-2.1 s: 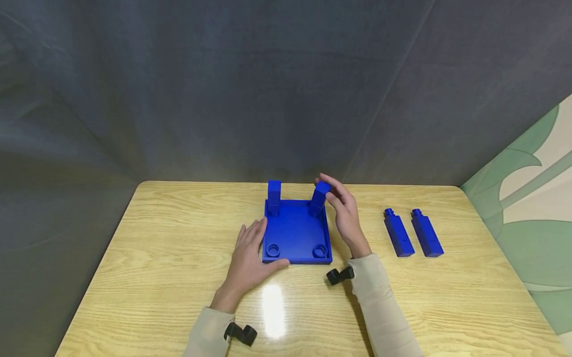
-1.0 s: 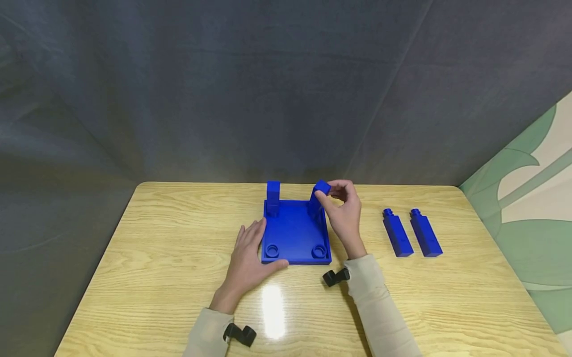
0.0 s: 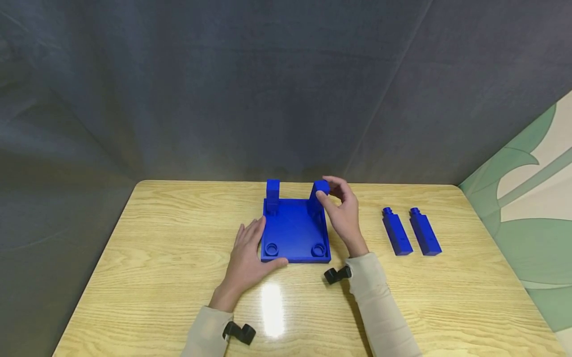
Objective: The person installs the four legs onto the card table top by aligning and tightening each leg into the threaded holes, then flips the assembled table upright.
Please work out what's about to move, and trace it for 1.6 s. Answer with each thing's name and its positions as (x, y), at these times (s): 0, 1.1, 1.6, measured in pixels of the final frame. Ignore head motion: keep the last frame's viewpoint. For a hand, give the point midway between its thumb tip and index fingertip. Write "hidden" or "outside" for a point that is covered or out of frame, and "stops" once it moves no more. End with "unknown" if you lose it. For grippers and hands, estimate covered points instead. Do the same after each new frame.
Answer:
right hand: (327, 185) (332, 181) (344, 174)

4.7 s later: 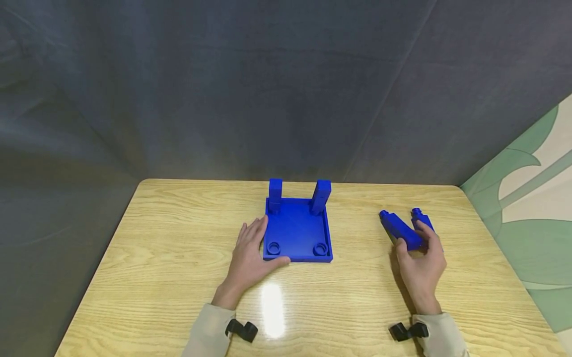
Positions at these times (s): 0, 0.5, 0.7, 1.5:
blue table leg: (401, 230) (404, 233) (405, 234) (382, 228)
right hand: (417, 231) (426, 230) (424, 230) (394, 219)

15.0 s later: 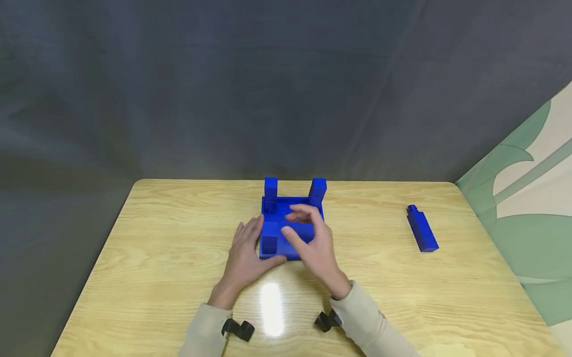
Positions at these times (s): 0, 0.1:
right hand: (293, 218) (308, 217)

